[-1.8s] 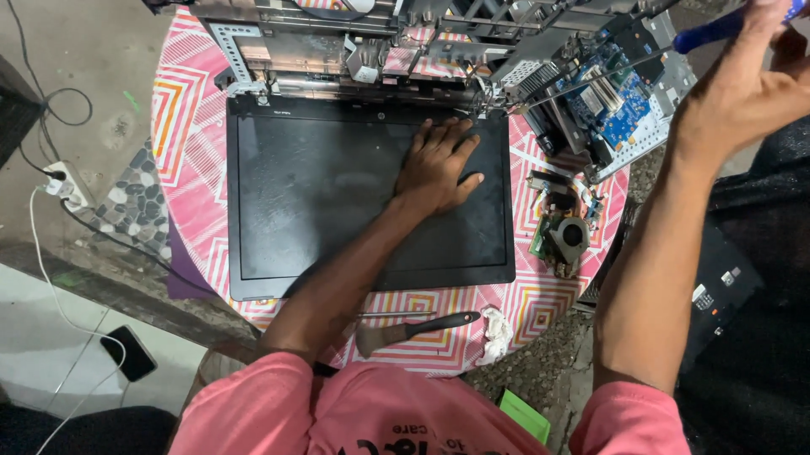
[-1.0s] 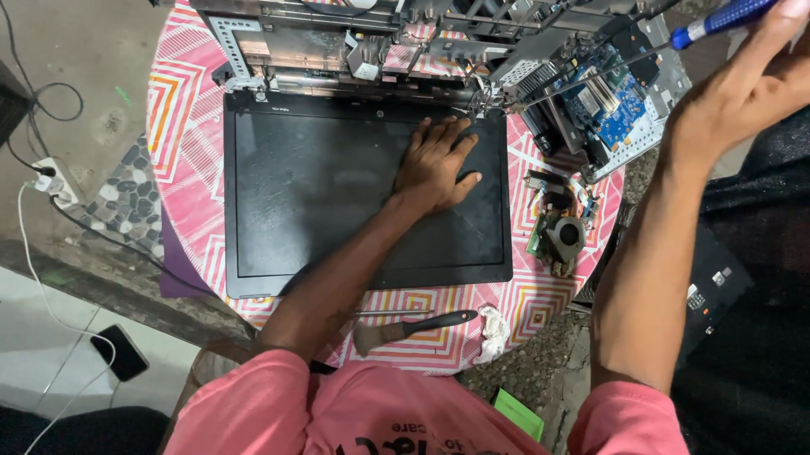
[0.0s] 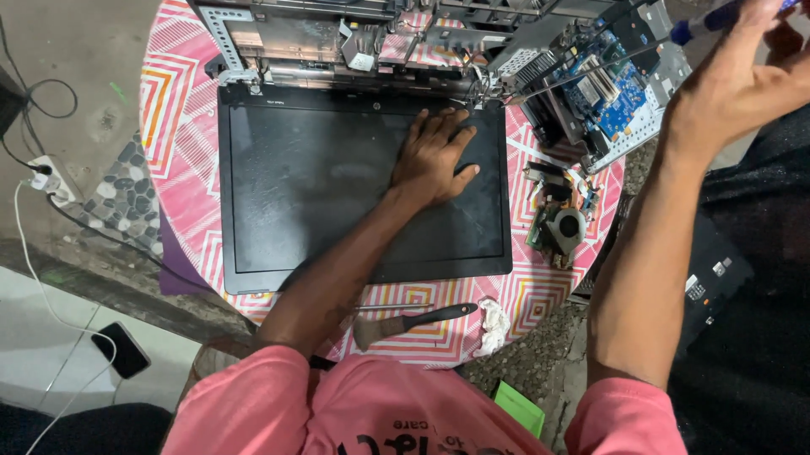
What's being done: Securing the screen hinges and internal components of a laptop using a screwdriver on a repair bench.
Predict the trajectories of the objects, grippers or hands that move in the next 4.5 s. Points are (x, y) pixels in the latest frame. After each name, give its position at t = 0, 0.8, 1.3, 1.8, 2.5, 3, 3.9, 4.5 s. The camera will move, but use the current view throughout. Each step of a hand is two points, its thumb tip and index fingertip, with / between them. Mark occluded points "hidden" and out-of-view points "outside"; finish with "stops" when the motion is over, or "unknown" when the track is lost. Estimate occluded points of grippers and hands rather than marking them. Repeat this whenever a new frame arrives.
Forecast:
long blue-handled screwdriver: (656, 44) (657, 33) (658, 41) (652, 39) (656, 44) (652, 37) (655, 32) (657, 69)
right hand: (764, 1)/outside (791, 3)/outside outside outside/(761, 4) outside outside outside (734, 48)/outside

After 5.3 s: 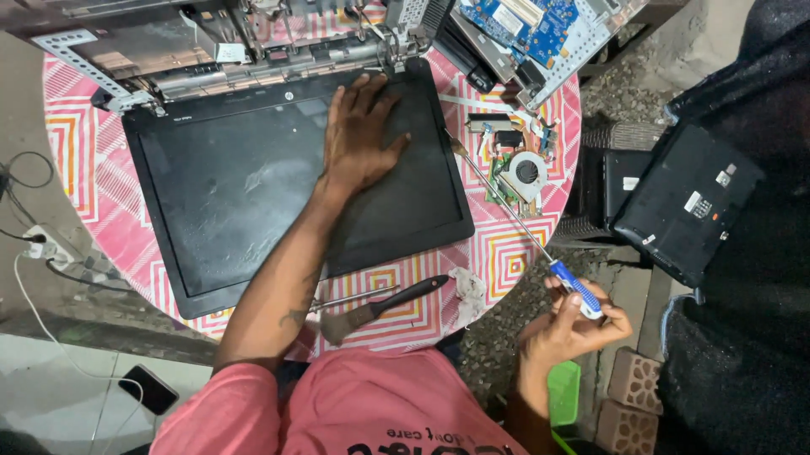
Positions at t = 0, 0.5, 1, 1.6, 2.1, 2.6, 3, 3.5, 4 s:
long blue-handled screwdriver: (534, 241) (491, 228) (487, 225) (429, 168) stops
left hand: (406, 137)/(396, 96) (408, 138)/(397, 95) (457, 197)/(455, 149) (449, 158)/(456, 135) (447, 160)/(456, 137) (447, 167)/(452, 143) (439, 163)/(442, 148) stops
right hand: (576, 294)/(605, 308) (508, 288)/(528, 296) (526, 257)/(539, 260) (458, 216)/(458, 197) (452, 205)/(455, 195) (455, 189)/(460, 183) (467, 201)/(471, 193) (462, 203)/(471, 198) (470, 225)/(487, 235)

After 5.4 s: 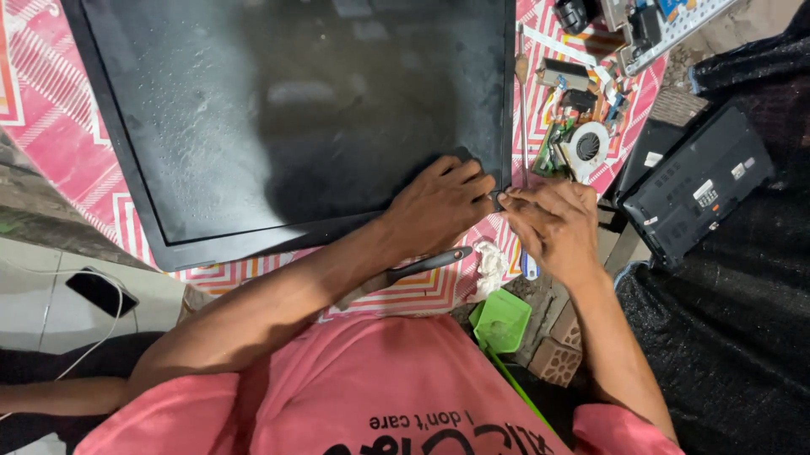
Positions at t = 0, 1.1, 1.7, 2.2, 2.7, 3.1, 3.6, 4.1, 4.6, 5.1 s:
left hand: (478, 211)/(473, 211) (479, 225)/(492, 203) (481, 205)/(503, 182) (484, 214)/(511, 183) (481, 217)/(506, 186) (440, 142)/(449, 85) (372, 66)/outside (368, 72)/outside (376, 78)/outside (375, 76)/outside
right hand: (505, 214)/(508, 211) (509, 208)/(530, 195) (510, 196)/(524, 193) (515, 196)/(525, 193) (514, 200)/(527, 197) (478, 138)/(484, 111) (375, 30)/outside (369, 30)/outside (373, 39)/outside (369, 37)/outside

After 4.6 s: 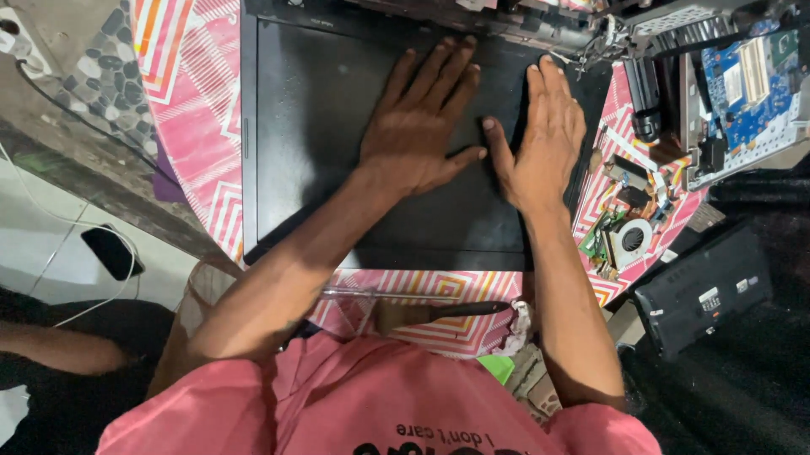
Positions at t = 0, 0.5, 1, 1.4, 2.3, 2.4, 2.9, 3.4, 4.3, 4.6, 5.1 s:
left hand: (481, 151)/(474, 65) (479, 147)/(473, 59) (480, 139)/(464, 60) (344, 113)/(315, 57) (324, 87)/(275, 29) (312, 86)/(275, 29) (227, 29)/outside (227, 17)/(211, 5) (229, 18)/(224, 6) (231, 24)/outside (231, 25)/outside
right hand: (487, 119)/(532, 70) (486, 117)/(528, 64) (490, 119)/(523, 72) (487, 119)/(515, 76) (389, 125)/(400, 69) (330, 122)/(328, 58) (306, 117)/(311, 47) (303, 127)/(311, 56) stops

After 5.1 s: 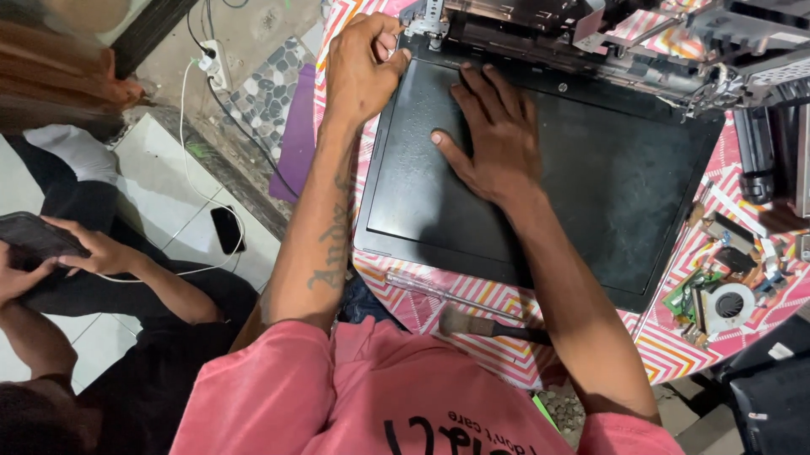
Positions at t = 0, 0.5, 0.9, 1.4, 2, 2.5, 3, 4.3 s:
left hand: (400, 57)/(399, 37) (401, 53)/(398, 37) (408, 57)/(399, 42) (406, 53)/(394, 43) (391, 87)/(388, 66) (382, 95)/(383, 89) (380, 128)/(370, 132) (369, 156)/(375, 135)

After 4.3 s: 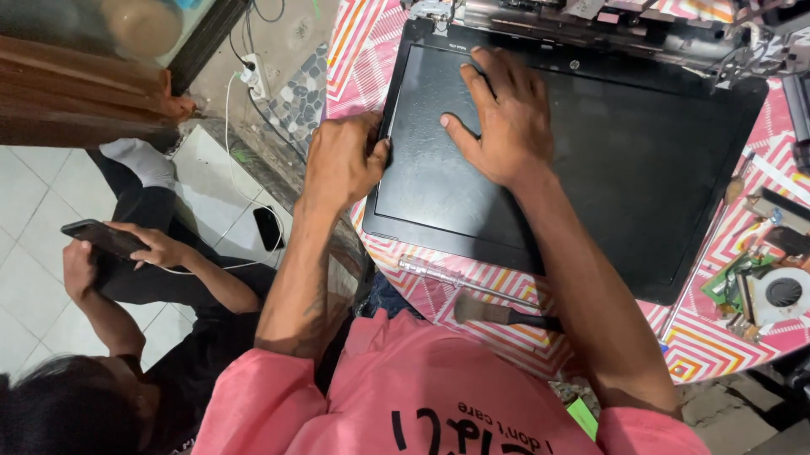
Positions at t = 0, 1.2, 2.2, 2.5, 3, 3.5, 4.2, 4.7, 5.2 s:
left hand: (373, 147)/(378, 126) (385, 143)/(381, 131) (366, 162)/(381, 131) (368, 160)/(384, 118) (372, 163)/(394, 87) (376, 160)/(410, 35) (377, 155)/(405, 31) (382, 155)/(397, 54) (377, 153)/(402, 69)

